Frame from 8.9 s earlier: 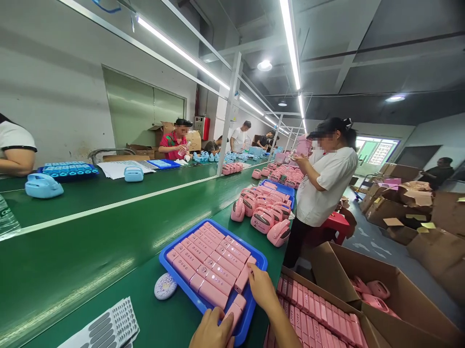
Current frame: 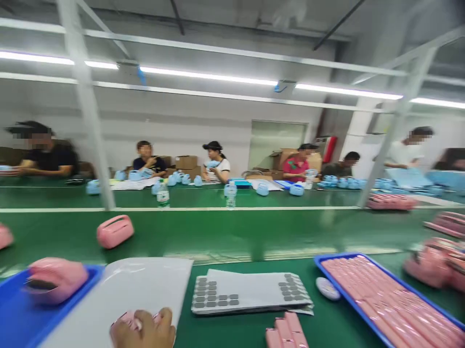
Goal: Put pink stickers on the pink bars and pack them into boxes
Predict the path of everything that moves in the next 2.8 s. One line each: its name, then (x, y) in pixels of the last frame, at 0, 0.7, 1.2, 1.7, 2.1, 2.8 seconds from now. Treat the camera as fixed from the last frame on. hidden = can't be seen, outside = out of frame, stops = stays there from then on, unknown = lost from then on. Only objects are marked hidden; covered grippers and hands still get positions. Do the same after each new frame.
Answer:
bunch of pink bars: hidden hidden hidden hidden (362, 279) (352, 272)

